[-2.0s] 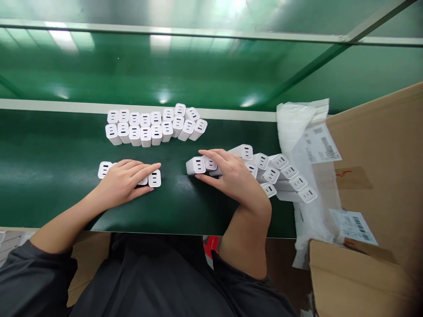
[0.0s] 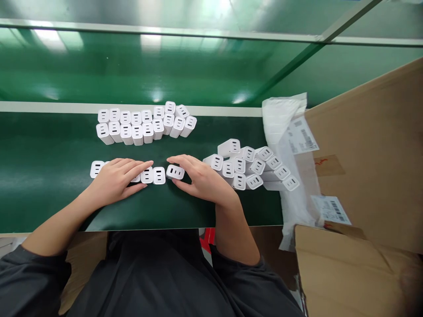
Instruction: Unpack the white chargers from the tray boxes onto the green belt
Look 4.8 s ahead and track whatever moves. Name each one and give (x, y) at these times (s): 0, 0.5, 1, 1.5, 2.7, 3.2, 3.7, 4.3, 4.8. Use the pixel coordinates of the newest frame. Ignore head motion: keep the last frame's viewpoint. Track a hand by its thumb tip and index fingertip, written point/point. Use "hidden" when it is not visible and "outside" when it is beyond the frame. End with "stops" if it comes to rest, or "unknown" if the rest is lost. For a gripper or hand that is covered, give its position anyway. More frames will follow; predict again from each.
bunch of four white chargers: (116, 172) (117, 172) (113, 173) (111, 172) (110, 173) (110, 176) (108, 175) (116, 175) (79, 208)
pair of white chargers: (153, 175) (153, 175) (149, 179) (148, 180) (146, 182) (145, 181) (145, 180) (147, 180) (149, 181)
white charger: (175, 173) (171, 178) (167, 182) (166, 184) (195, 160) (201, 158) stops
left hand: (145, 184)/(152, 164) (145, 184)/(151, 164) (146, 186)/(151, 165) (147, 189)/(149, 169) (147, 190)/(148, 171) (128, 193)/(132, 160) (121, 190)/(120, 159) (121, 186)/(117, 165) (40, 196)/(80, 194)
right hand: (175, 178)/(165, 163) (173, 185)/(158, 162) (168, 188)/(152, 170) (165, 191)/(151, 173) (189, 164)/(185, 154) (150, 195)/(146, 169) (143, 192)/(139, 170) (141, 191)/(139, 173) (97, 232)/(66, 208)

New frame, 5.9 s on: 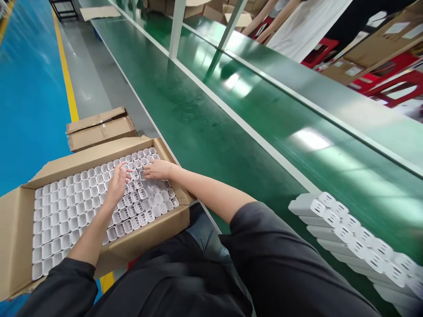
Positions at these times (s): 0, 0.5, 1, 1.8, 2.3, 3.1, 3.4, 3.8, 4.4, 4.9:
bunch of four white chargers: (135, 175) (150, 184) hidden hidden hidden hidden hidden hidden hidden hidden
pair of white chargers: (343, 298) (343, 298) (343, 298) (339, 284) (341, 293) (178, 213) (165, 204) (164, 203) (158, 200) (152, 209)
left hand: (123, 168)/(125, 164) (143, 183)/(141, 179) unknown
right hand: (152, 175)/(147, 179) (157, 175)/(148, 173) (331, 289)/(355, 264) (324, 299)/(362, 265) (350, 310)/(359, 279) (189, 213)/(185, 202) (175, 201)/(167, 196) (174, 198)/(169, 199) (174, 199)/(170, 200) (164, 203)/(163, 205)

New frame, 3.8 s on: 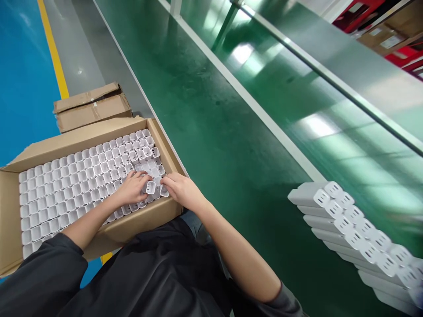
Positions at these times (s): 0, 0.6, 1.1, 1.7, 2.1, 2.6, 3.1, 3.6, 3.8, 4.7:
pair of white chargers: (156, 188) (150, 185) (144, 194) (145, 198) (148, 198) hidden hidden hidden hidden hidden
bunch of four white chargers: (341, 236) (341, 236) (341, 236) (341, 236) (341, 236) (341, 236) (341, 236) (350, 205) (355, 208) (328, 226)
pair of white chargers: (375, 262) (375, 262) (375, 262) (375, 262) (375, 262) (375, 262) (375, 262) (375, 246) (359, 238) (338, 256)
left hand: (146, 192)/(151, 181) (142, 190)/(144, 179) (136, 196)/(139, 183) (139, 195)/(142, 194) (145, 200)/(152, 193) (156, 194)/(158, 190) (348, 228)/(412, 204) (352, 232)/(401, 211) (358, 238)/(408, 219) (322, 237)/(366, 241)
right hand: (165, 183)/(161, 185) (165, 184)/(162, 186) (155, 189)/(154, 191) (155, 190)/(150, 189) (166, 177)/(156, 177) (286, 215)/(270, 209) (323, 251)/(302, 241) (405, 274)/(407, 253) (365, 256)/(404, 245) (358, 275)/(375, 257)

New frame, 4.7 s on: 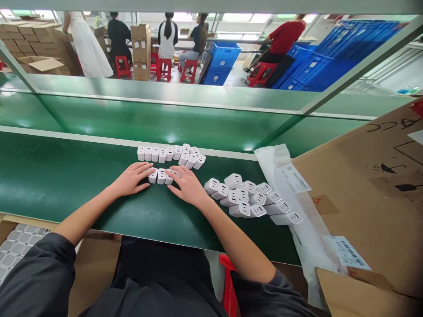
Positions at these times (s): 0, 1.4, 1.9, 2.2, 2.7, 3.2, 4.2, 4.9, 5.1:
bunch of four white chargers: (148, 175) (152, 174) (150, 174) (147, 176) (151, 177) (151, 176) (154, 177) (154, 185) (154, 186)
pair of white chargers: (173, 178) (176, 181) (175, 182) (175, 181) (177, 181) (177, 182) (181, 188) (181, 188) (183, 190)
left hand: (149, 183)/(157, 169) (148, 177)/(147, 160) (147, 173)/(143, 164) (139, 182)/(141, 163) (149, 183)/(141, 162) (151, 179)/(148, 166) (162, 183)/(168, 174) (163, 190)/(169, 180) (163, 192)/(168, 178)
right hand: (169, 183)/(165, 171) (174, 188)/(169, 174) (174, 188)/(169, 175) (175, 188)/(169, 175) (177, 187)/(175, 168) (182, 187)/(177, 168) (176, 187)/(174, 174) (174, 189)/(175, 174) (182, 199)/(177, 174)

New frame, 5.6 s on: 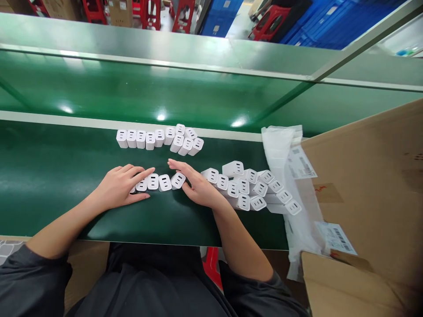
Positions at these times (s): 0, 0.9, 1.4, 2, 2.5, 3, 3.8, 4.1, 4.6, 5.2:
bunch of four white chargers: (138, 183) (139, 190) (139, 190) (141, 192) (139, 191) (142, 190) (130, 175) (103, 195) (66, 241) (25, 283)
pair of white chargers: (171, 182) (173, 191) (173, 195) (176, 196) (176, 196) (172, 196) stops
left hand: (148, 194)/(153, 170) (149, 197)/(153, 180) (144, 207)/(154, 177) (125, 201)/(139, 179) (136, 208)/(145, 177) (150, 200)/(151, 180) (139, 183)/(139, 165) (80, 166)/(116, 179) (50, 219)/(74, 211) (24, 293)/(22, 278)
right hand: (188, 182)/(170, 160) (168, 198)/(156, 177) (166, 203)/(156, 177) (164, 201)/(155, 179) (166, 203)/(157, 177) (163, 201)/(157, 176) (160, 210)/(156, 175) (155, 209)/(149, 183) (68, 253)/(40, 240) (16, 293)/(24, 261)

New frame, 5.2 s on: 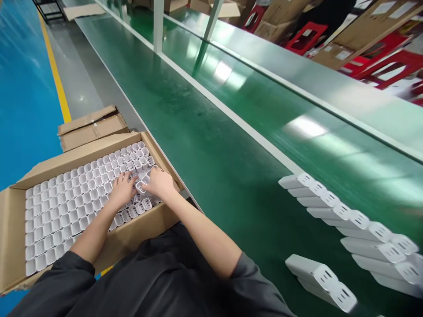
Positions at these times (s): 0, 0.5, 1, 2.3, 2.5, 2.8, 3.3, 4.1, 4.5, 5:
pair of white chargers: (322, 282) (322, 282) (322, 282) (322, 275) (321, 275) (325, 271) (335, 254) (341, 257) (327, 243) (342, 259)
left hand: (133, 186)/(135, 177) (135, 186)/(132, 167) (137, 186)/(135, 170) (291, 258)/(326, 247) (338, 308)/(390, 302) (360, 311)/(376, 287) (373, 285)/(398, 269) (397, 294)/(417, 269) (387, 230)/(377, 252) (412, 255)/(376, 263)
right hand: (142, 185)/(151, 173) (138, 174)/(148, 166) (147, 179)/(149, 177) (350, 309)/(387, 299) (352, 311)/(402, 309) (360, 316)/(412, 313) (422, 292)/(396, 281) outside/(363, 274) outside (386, 295)/(419, 293)

